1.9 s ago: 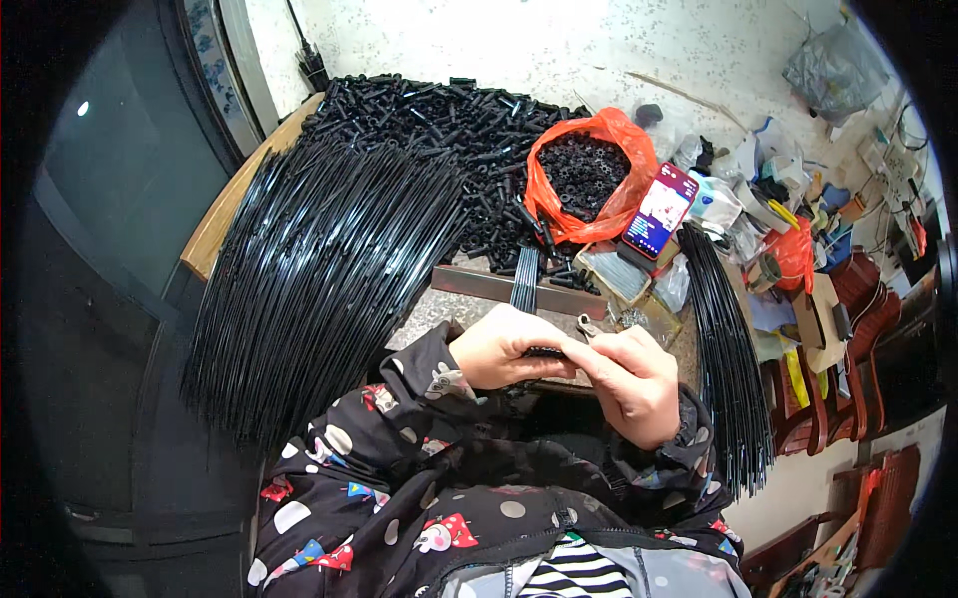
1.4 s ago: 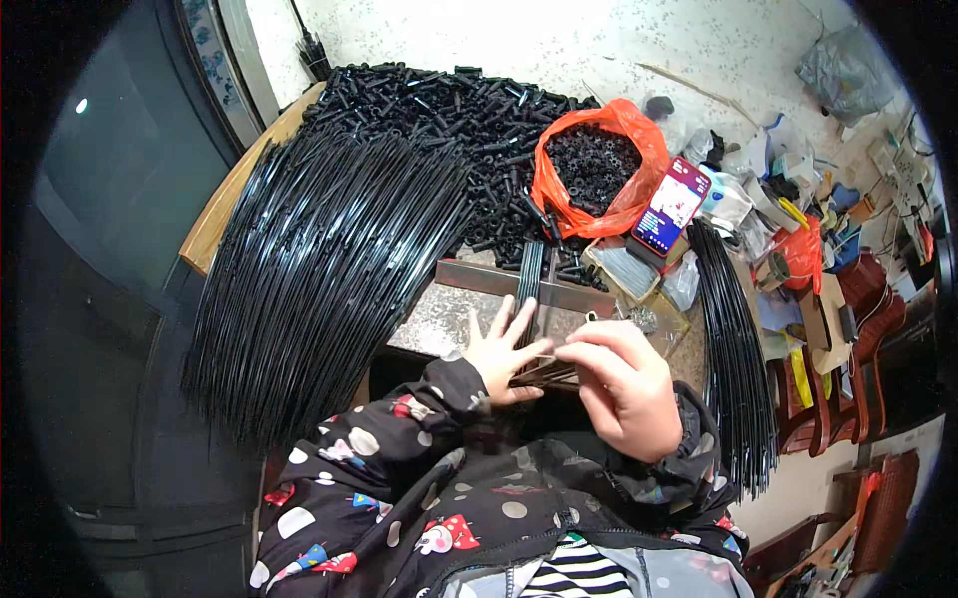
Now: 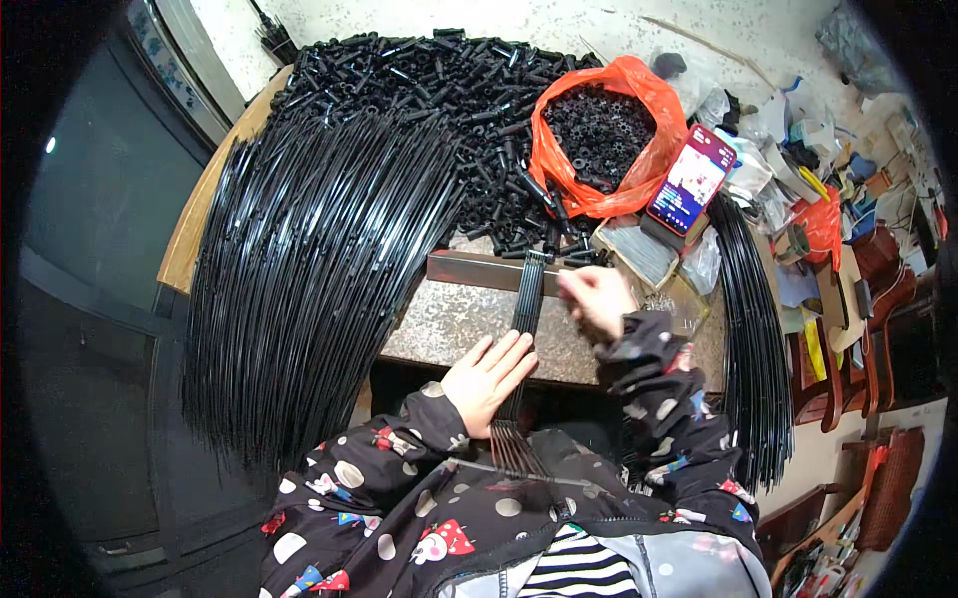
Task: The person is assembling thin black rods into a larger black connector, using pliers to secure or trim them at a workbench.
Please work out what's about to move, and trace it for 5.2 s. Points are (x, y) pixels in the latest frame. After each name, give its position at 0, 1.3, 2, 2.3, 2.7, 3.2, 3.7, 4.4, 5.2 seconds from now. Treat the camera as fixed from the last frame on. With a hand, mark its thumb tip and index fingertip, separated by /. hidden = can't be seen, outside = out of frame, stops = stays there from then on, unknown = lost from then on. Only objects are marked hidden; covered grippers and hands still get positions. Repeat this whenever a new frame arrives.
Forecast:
right hand: (561, 277)/(566, 293) (583, 277)/(574, 268) (578, 279)/(569, 270) (576, 280)/(567, 270) (575, 282)/(563, 271) (569, 274)/(557, 267) (576, 276)/(561, 267) (568, 264)/(570, 251) (580, 278)/(572, 272)

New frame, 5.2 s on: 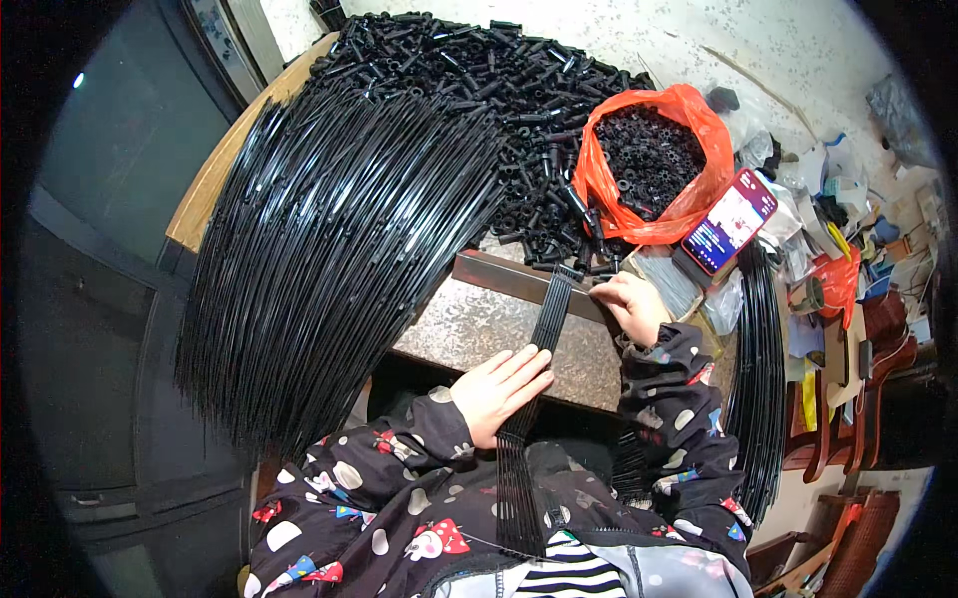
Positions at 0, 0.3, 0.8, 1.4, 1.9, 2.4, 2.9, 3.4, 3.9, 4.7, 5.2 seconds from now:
bundle of thin black rods: (527, 386) (530, 390) (526, 395) (525, 397) (529, 397) (528, 398) (539, 390) (655, 541) (621, 366) (567, 412) (543, 430)
left hand: (511, 434)/(547, 372) (513, 434)/(551, 372) (520, 444)/(548, 381) (515, 444)/(546, 382) (515, 447)/(549, 383) (518, 450)/(545, 383) (529, 450)/(551, 387) (543, 455)/(572, 437) (531, 343)/(568, 353) (605, 430)/(613, 424) (548, 162)/(566, 157)
right hand: (604, 300)/(597, 293) (581, 283)/(585, 259) (666, 289)/(671, 287) (605, 304)/(598, 294) (589, 293)/(586, 288) (588, 290)/(583, 285) (546, 472)/(520, 451) outside (729, 340)/(703, 323) (576, 388)/(549, 365) (574, 363)/(560, 359)

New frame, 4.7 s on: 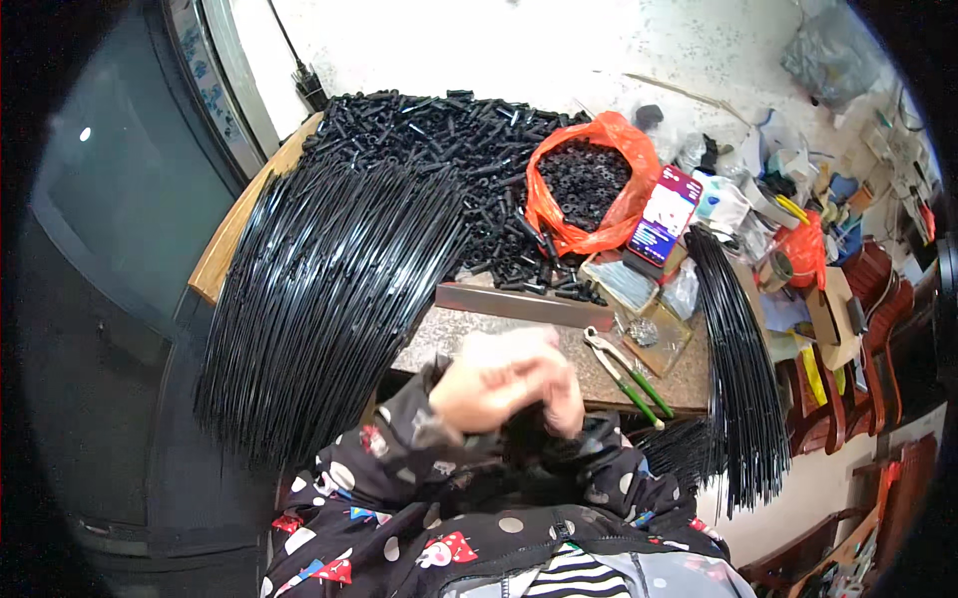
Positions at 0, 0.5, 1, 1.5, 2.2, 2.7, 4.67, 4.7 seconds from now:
bundle of thin black rods: (542, 398) (528, 426) (528, 427) (513, 455) (519, 467) (509, 480) stops
long black plastic connector: hidden hidden hidden hidden (455, 330) (450, 365) (458, 375) (458, 375)
short black plastic connector: hidden hidden hidden hidden (468, 327) (483, 368) (505, 376) (504, 376)
thin metal wire: hidden hidden (539, 357) (532, 367) (530, 374) (528, 379) stops
left hand: (554, 378)/(564, 376) (501, 205)/(515, 197) (498, 196)/(499, 189) (469, 284)/(462, 278) (485, 331)/(488, 331) (488, 379)/(496, 370) (495, 391)/(501, 374) (496, 391)/(501, 375)
right hand: (540, 369)/(516, 357) (545, 362)/(534, 363) (542, 362)/(530, 363) (523, 374)/(516, 367) (540, 384)/(541, 378) (532, 388)/(534, 381) (515, 395)/(529, 385) (515, 396)/(529, 385)

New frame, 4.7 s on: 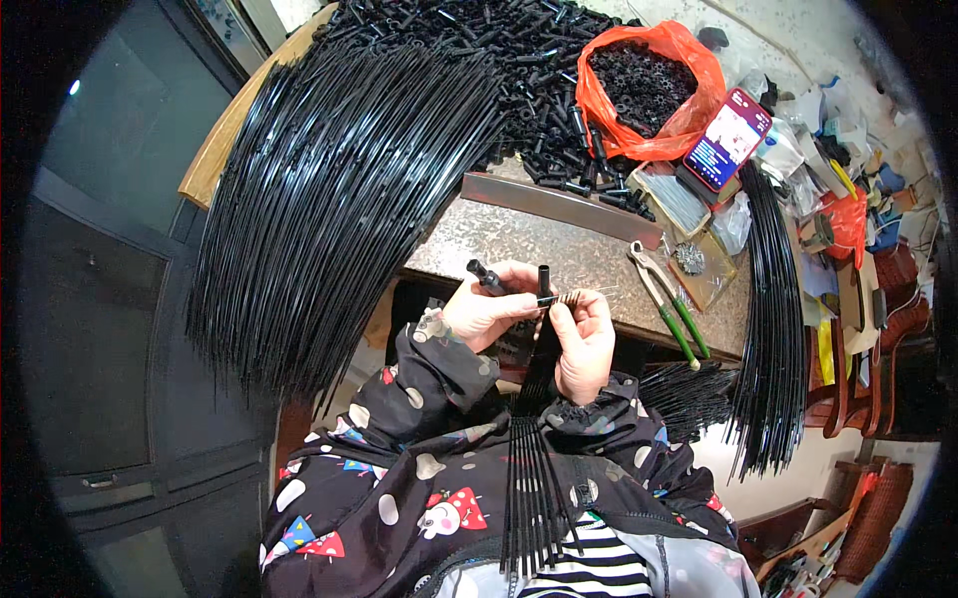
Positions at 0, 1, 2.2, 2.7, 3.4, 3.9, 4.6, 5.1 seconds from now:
bundle of thin black rods: (531, 407) (528, 407) (534, 410) (531, 422) (530, 418) (527, 419) (523, 416) (562, 367)
long black plastic connector: (488, 278) (512, 313) (489, 242) (548, 257) (553, 264) (521, 282) (583, 308) (596, 297)
short black plastic connector: (543, 284) (545, 288) (551, 289) (548, 305) hidden hidden hidden hidden
left hand: (532, 301)/(539, 282) (543, 319)/(543, 287) (528, 270)/(544, 255) (558, 274)/(566, 251) (550, 282)/(558, 260) (527, 296)/(534, 287) (555, 357)/(569, 314) (562, 333)/(576, 285)
right hand: (553, 309)/(569, 298) (556, 307)/(548, 303) (546, 318)/(535, 315) (548, 320)/(544, 324) (549, 312)/(543, 320) (532, 328)/(528, 329) (577, 344)/(559, 321) (580, 338)/(574, 321)

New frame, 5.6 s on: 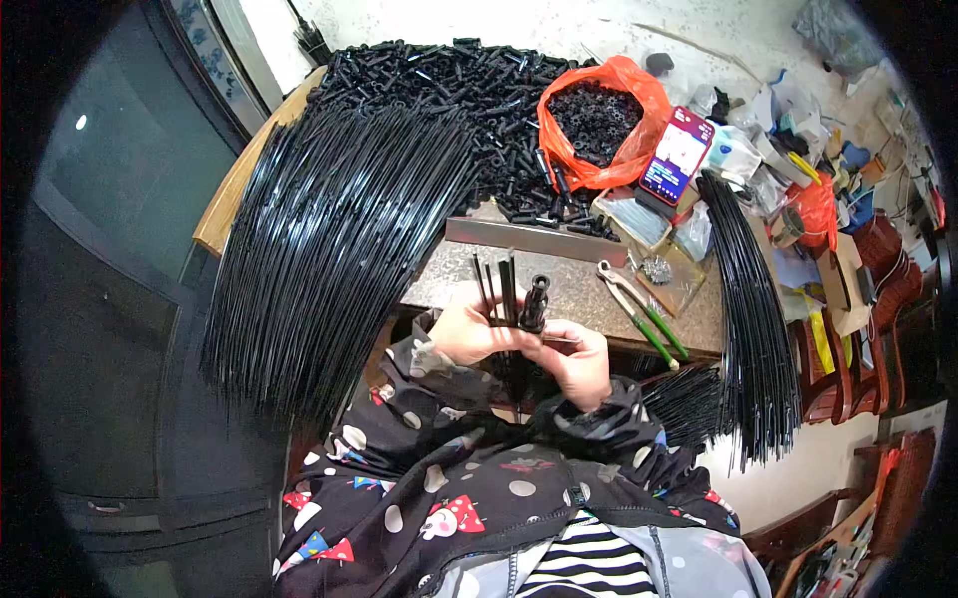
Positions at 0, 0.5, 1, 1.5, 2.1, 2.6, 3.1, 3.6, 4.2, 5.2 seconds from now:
bundle of thin black rods: (506, 336) (495, 328) (494, 347) (506, 332) (498, 326) (497, 336) (503, 296) (517, 270) (451, 263) (484, 255)
green-handled pliers: (638, 311) (638, 311) (638, 311) (638, 311) (638, 311) (638, 311) (638, 311) (607, 311) (570, 325) (584, 330)
long black plastic connector: (534, 303) (519, 295) (511, 323) (513, 288) (506, 285) (506, 309) (510, 279) (537, 233) (464, 226) (512, 225)
left hand: (531, 348)/(534, 312) (514, 329)/(520, 302) (510, 362)/(517, 328) (525, 343)/(526, 308) (519, 338)/(519, 315) (527, 343)/(526, 335) (544, 317)/(534, 299) (566, 324)/(551, 232) (539, 336)/(494, 240) (552, 353)/(523, 247)
right hand: (531, 349)/(536, 334) (513, 335)/(524, 333) (520, 360)/(526, 342) (527, 333)/(537, 319) (516, 330)/(523, 319) (506, 344)/(527, 298) (599, 332)/(607, 311) (621, 376)/(620, 356) (632, 392)/(636, 370) (607, 376)/(605, 330)

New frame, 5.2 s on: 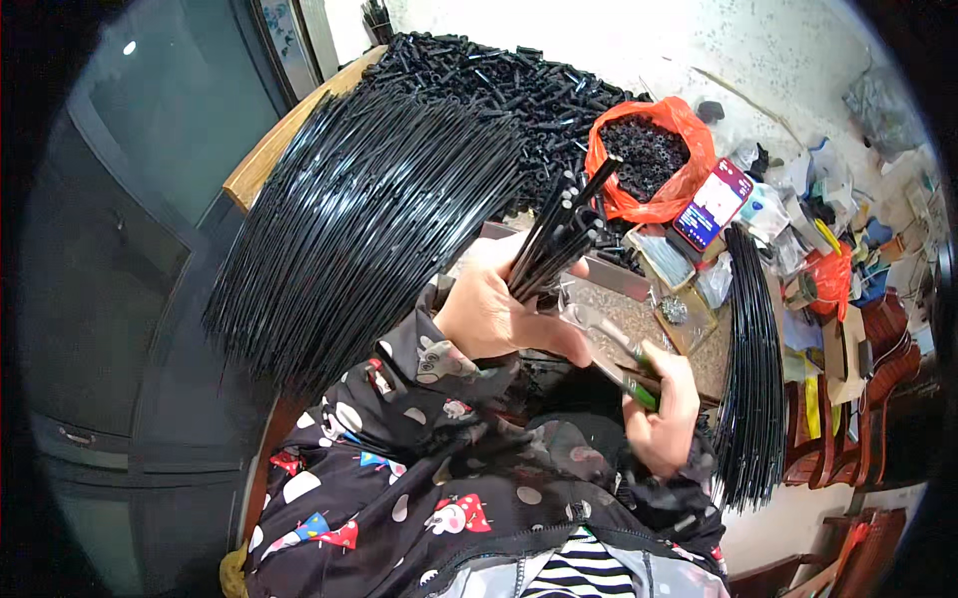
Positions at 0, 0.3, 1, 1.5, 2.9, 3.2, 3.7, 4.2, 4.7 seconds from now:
bundle of thin black rods: (542, 262) (557, 267) (563, 264) (530, 279) (484, 272) (490, 269) (512, 255) (493, 259) (533, 272)
green-handled pliers: (611, 351) (583, 390) (575, 376) (581, 382) (622, 326) (604, 325) (580, 389) (578, 398) (584, 405)
long black plastic connector: (573, 239) (591, 248) (596, 248) (544, 250) (498, 251) (504, 248) (543, 252) (527, 263) (563, 259)
left hand: (586, 366)/(577, 262) (596, 365)/(595, 284) (601, 327)/(583, 294) (599, 314)/(582, 296) (505, 319)/(516, 292) (512, 307)/(518, 287) (522, 299)/(539, 264) (564, 305)/(556, 278) (588, 372)/(586, 263)
right hand: (621, 400)/(629, 356) (587, 450)/(577, 411) (562, 438)/(546, 426) (565, 417)/(568, 397) (620, 373)/(623, 354) (643, 395)/(649, 373) (625, 428)/(600, 439) (591, 454)/(580, 447) (599, 440)/(585, 444)

